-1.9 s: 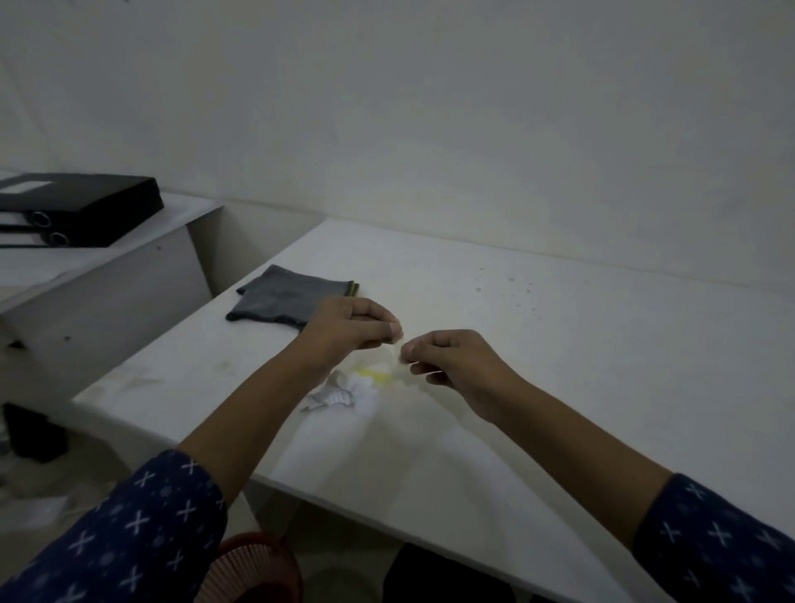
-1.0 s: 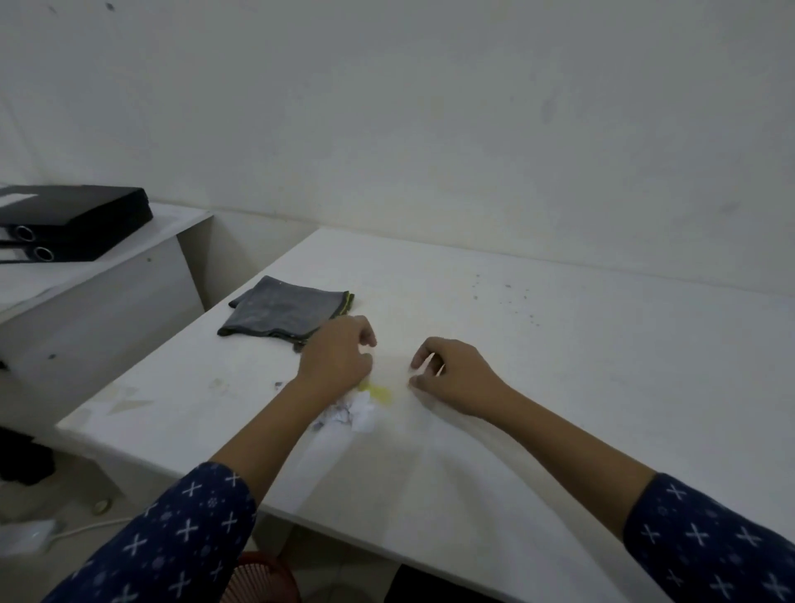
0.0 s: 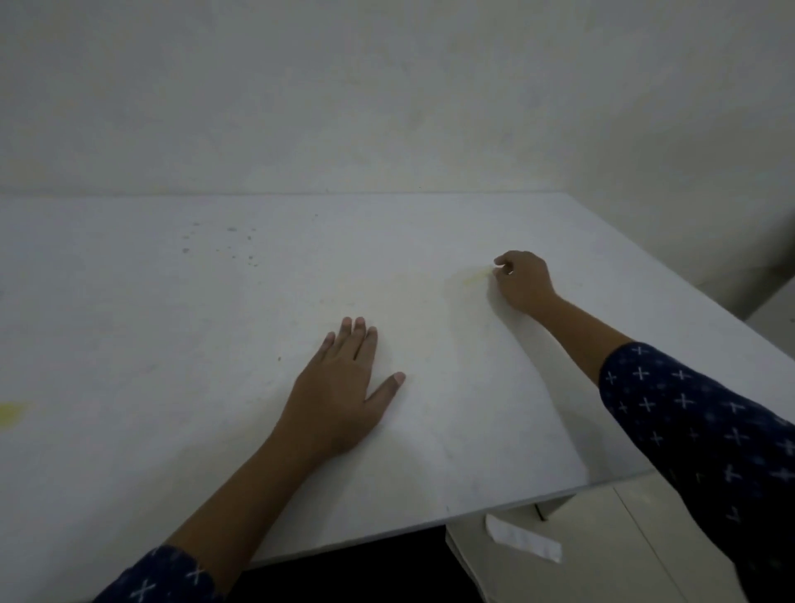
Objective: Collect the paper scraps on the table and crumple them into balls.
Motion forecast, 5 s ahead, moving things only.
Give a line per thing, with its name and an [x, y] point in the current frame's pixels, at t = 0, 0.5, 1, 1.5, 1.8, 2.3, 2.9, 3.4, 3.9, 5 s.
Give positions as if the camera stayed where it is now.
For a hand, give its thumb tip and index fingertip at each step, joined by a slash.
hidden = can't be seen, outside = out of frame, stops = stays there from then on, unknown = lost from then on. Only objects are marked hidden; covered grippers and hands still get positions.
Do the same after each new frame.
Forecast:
strip of clear yellowish tape: [478, 276] [476, 277] [476, 277] [475, 277] [469, 278] [373, 294] [132, 292] outside outside outside
left hand: [398, 376]/[372, 316] [396, 375]/[373, 315] [397, 374]/[373, 315] [395, 374]/[373, 315] [394, 373]/[371, 316] [342, 309]/[339, 283] [108, 309]/[112, 298] outside outside outside
right hand: [500, 270]/[498, 265] [499, 268]/[494, 270] [495, 272]/[490, 276] [492, 266]/[487, 266] [486, 273]/[480, 275] [382, 269]/[381, 279] [125, 293]/[144, 273] outside outside/[11, 376] outside

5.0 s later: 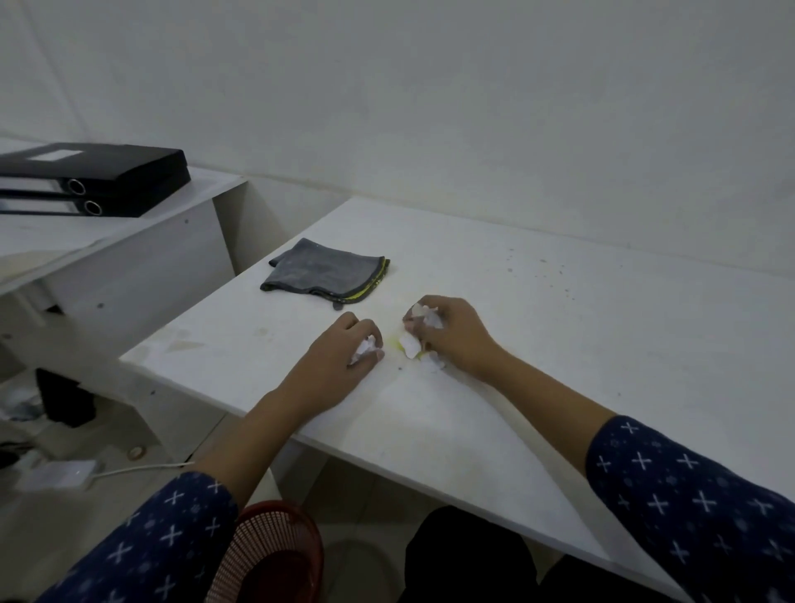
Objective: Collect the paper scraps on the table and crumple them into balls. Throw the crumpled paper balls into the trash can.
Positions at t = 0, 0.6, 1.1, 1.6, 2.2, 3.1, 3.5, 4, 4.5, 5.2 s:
white paper scraps: [395, 343] [366, 354] [374, 349] [375, 351] [366, 356] [362, 337] [374, 323] [231, 380] [203, 507] [260, 545]
strip of clear yellowish tape: [400, 344] [399, 343] [400, 340] [427, 329] [438, 365] hidden hidden hidden hidden hidden
left hand: [384, 349]/[381, 344] [378, 373]/[364, 326] [377, 357]/[372, 341] [370, 353]/[374, 333] [372, 371]/[357, 322] [354, 332]/[356, 335] [326, 317]/[337, 325] [199, 355]/[221, 361] [178, 508]/[195, 516] [239, 557]/[243, 560]
right hand: [412, 326]/[410, 329] [382, 361]/[404, 338] [410, 331]/[418, 338] [435, 314]/[442, 325] [445, 337]/[448, 353] [377, 340]/[387, 341] [401, 314]/[402, 335] [235, 375]/[222, 384] [202, 511]/[198, 518] [263, 545]/[258, 541]

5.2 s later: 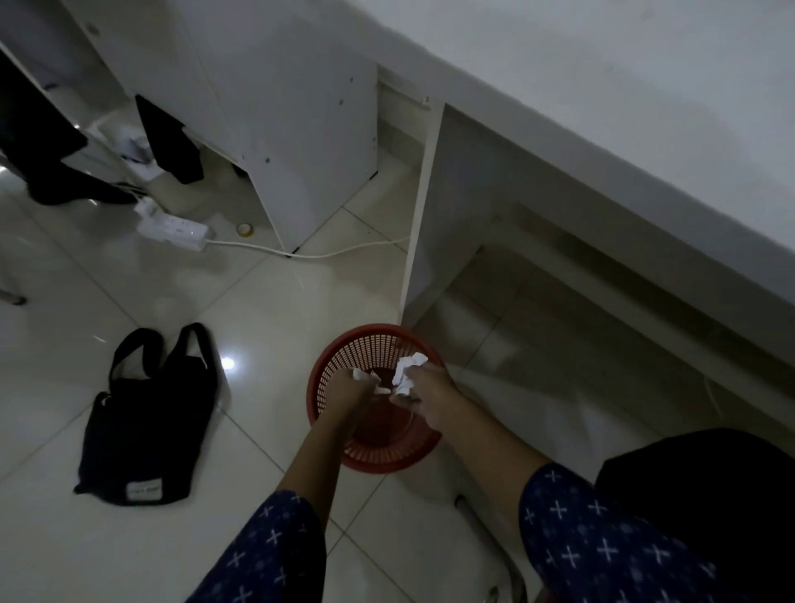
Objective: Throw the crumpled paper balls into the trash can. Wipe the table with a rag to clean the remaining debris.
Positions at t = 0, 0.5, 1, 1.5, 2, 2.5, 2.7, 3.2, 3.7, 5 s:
white paper scraps: [397, 375] [387, 397] stops
gray rag with yellow trim: [569, 121] [569, 121] [569, 121] [569, 121] outside outside [529, 81] [560, 99] [736, 49] outside
left hand: [374, 380]/[378, 385] [371, 378]/[375, 384] [364, 367]/[351, 310] [462, 20]/outside outside outside outside outside outside outside
right hand: [404, 378]/[400, 373] [416, 381]/[406, 370] [379, 396]/[375, 323] outside outside outside outside outside outside outside

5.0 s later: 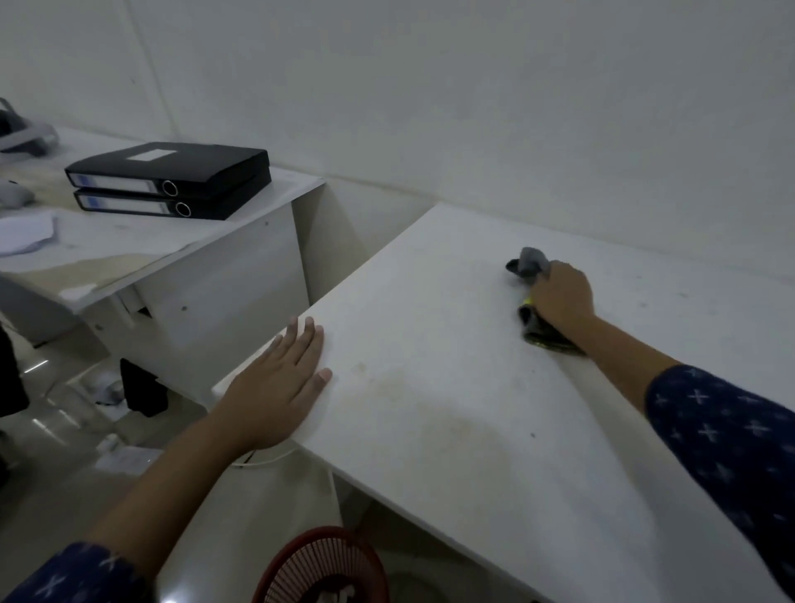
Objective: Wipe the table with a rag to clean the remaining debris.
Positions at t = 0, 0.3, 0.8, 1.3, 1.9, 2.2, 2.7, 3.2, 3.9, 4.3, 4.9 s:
gray rag with yellow trim: [534, 296] [358, 337] [546, 293] [331, 330] [405, 291] [569, 290] [519, 342] [476, 415] [571, 453] [565, 468] [496, 418]
left hand: [332, 374]/[321, 318] [336, 370]/[326, 314] [352, 371]/[349, 320] [432, 487]/[448, 413] [443, 457]/[454, 387] [442, 454]/[442, 381] [359, 362]/[352, 320] [367, 373]/[361, 329] [426, 404]/[407, 349] [448, 417]/[436, 359] [456, 348]/[433, 308]
right hand: [548, 280]/[544, 285] [357, 319]/[341, 296] [544, 272]/[537, 276] [357, 318]/[332, 305] [429, 290]/[409, 275] [572, 273]/[574, 281] [545, 351]/[521, 331] [481, 440]/[454, 398] [623, 487]/[594, 430] [593, 495]/[552, 464] [521, 405]/[492, 383]

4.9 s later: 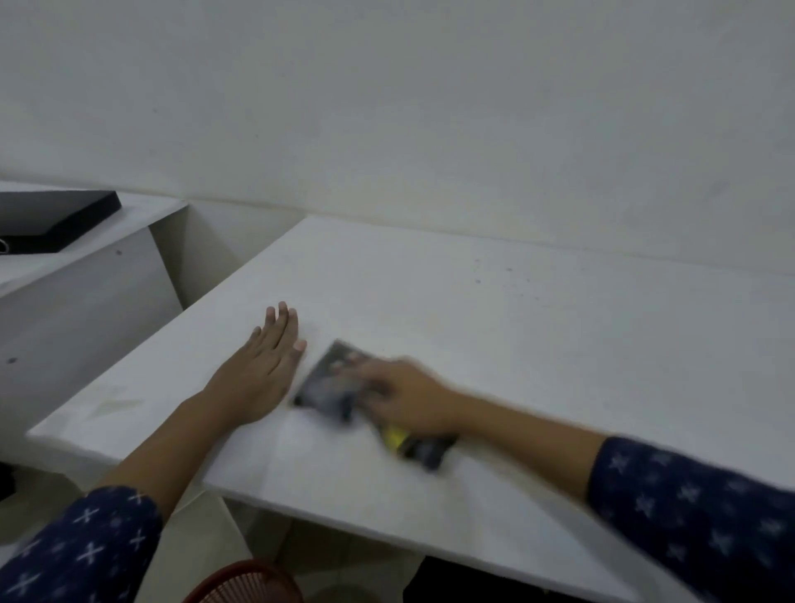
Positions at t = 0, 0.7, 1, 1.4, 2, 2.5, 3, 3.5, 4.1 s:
gray rag with yellow trim: [354, 398] [304, 326] [419, 260] [278, 359] [269, 262] [423, 244] [303, 252] [506, 256] [531, 266]
left hand: [300, 338]/[284, 308] [281, 289]/[267, 271] [278, 296]/[272, 271] [237, 302]/[238, 276] [264, 284]/[262, 259] [271, 281]/[276, 262] [306, 289]/[301, 263] [306, 291]/[300, 267] [301, 292]/[297, 269]
right hand: [366, 379]/[340, 366] [311, 325]/[280, 320] [422, 259]/[414, 257] [281, 347]/[248, 340] [271, 254]/[263, 251] [426, 246]/[428, 249] [314, 250]/[307, 245] [510, 239]/[509, 244] [533, 268]/[529, 266]

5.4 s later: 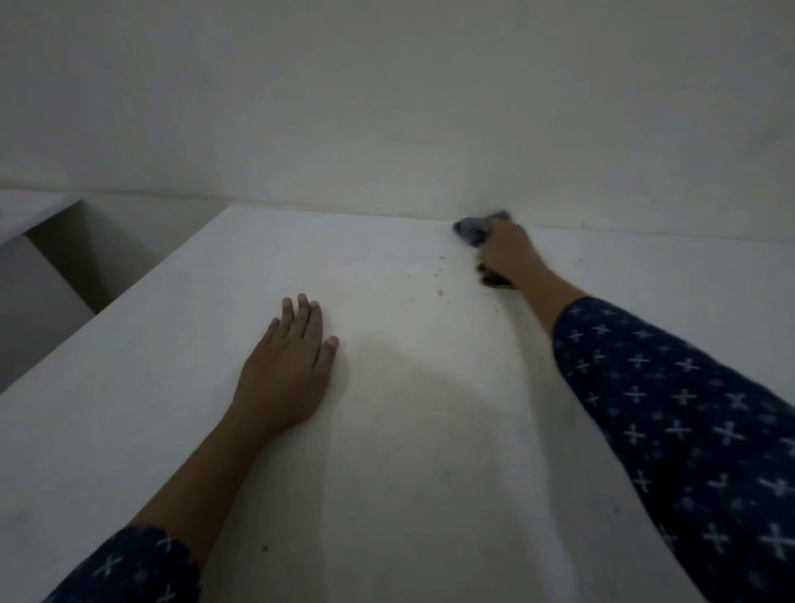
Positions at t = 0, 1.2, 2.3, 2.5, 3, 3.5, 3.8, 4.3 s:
gray rag with yellow trim: [484, 241] [500, 535] outside outside outside outside [740, 504] outside
left hand: [329, 334]/[311, 295] [371, 425]/[348, 371] [462, 527]/[430, 445] [506, 539]/[467, 450] [626, 586]/[576, 479] [591, 488]/[560, 411] [594, 427]/[546, 366] [551, 343]/[538, 302]
right hand: [489, 244]/[491, 240] [513, 540]/[476, 481] outside outside outside outside [753, 517]/[706, 468] outside

